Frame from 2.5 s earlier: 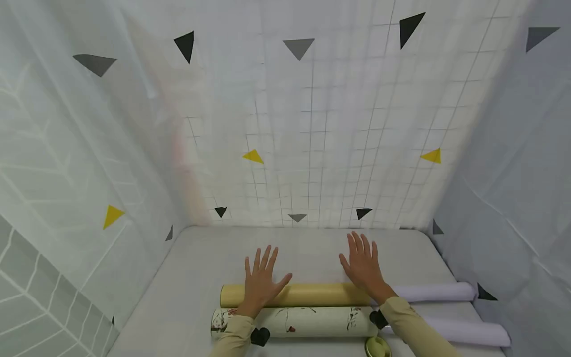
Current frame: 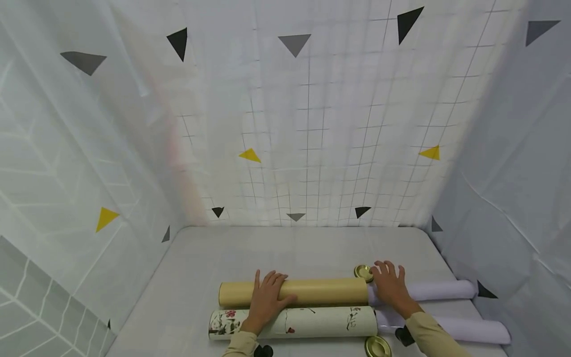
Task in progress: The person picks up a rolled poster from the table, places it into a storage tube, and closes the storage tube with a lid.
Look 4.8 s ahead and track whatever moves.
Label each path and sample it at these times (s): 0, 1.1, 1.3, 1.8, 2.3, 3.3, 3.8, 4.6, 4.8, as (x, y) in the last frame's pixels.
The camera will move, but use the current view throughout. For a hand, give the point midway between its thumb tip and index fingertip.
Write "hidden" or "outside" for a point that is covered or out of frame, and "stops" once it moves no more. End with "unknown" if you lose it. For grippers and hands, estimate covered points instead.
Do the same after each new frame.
rolled white poster: (422, 291) (422, 290) (421, 289) (419, 286) (412, 281) (398, 279) stops
right hand: (382, 280) (382, 291) (382, 292) (381, 283) (376, 274) (366, 273) (369, 274) (394, 280) (391, 280)

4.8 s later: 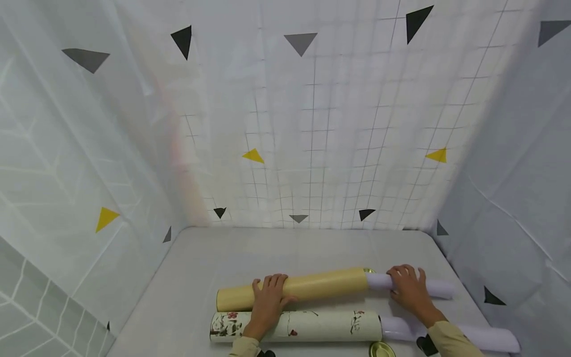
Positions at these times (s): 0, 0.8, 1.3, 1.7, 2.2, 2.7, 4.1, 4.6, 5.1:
rolled white poster: (399, 284) (378, 279) (372, 280) (373, 282) (374, 283) (373, 283) (371, 280) stops
right hand: (396, 285) (375, 279) (371, 281) (372, 282) (396, 276) (401, 282) (385, 281) (378, 282) (372, 283)

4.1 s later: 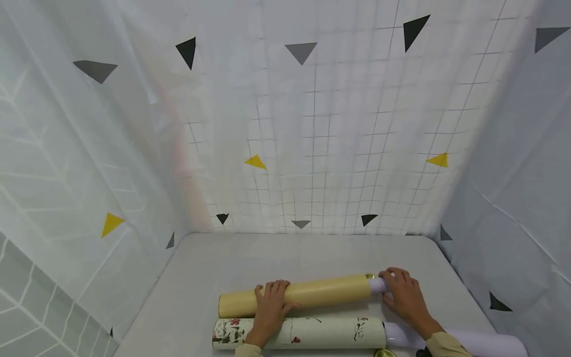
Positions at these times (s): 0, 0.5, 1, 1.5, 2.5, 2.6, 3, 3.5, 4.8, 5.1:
gold metal lid: (370, 277) (370, 277) hidden hidden hidden hidden (372, 288) (374, 285) (376, 289) (377, 292)
right hand: (388, 286) (381, 287) (375, 289) (374, 287) (370, 290) (370, 289) (369, 289) (377, 285) (381, 292) (382, 292)

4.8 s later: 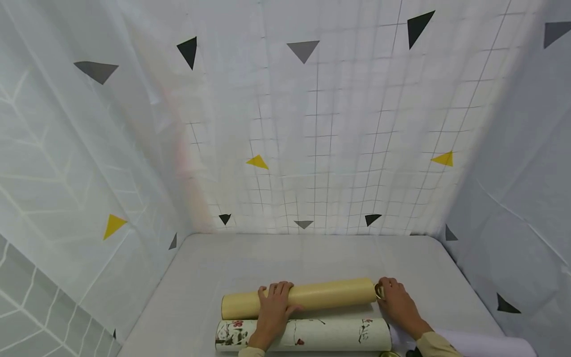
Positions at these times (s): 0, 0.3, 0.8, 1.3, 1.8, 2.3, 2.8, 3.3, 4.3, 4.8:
right hand: (385, 293) (387, 293) (388, 292) (388, 288) (382, 278) (377, 280) (375, 278) (372, 278) (370, 275) (367, 274)

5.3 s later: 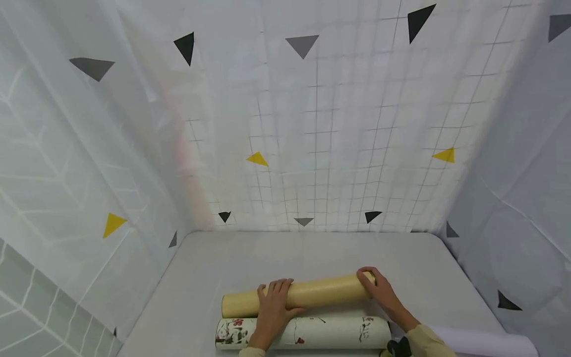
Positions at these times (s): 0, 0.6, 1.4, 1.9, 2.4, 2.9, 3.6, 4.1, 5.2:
left hand: (305, 296) (304, 296) (304, 297) (303, 296) (303, 296) (306, 291) (305, 288) (310, 292) (326, 325)
right hand: (365, 272) (364, 271) (364, 272) (365, 272) (356, 281) (356, 282) (353, 280) stops

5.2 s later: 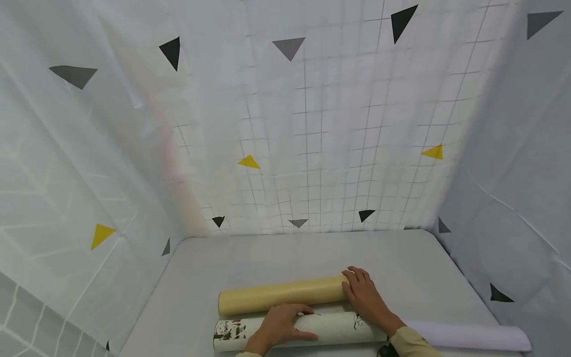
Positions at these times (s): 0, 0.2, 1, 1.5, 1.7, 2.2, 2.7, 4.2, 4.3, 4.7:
rolled white poster: (458, 335) (458, 335) (458, 335) (458, 335) (458, 335) (458, 336) (456, 333) (440, 323) (437, 321) (429, 316)
right hand: (348, 278) (349, 277) (376, 275) (392, 291) (396, 297) (399, 326) (397, 320) (381, 303) stops

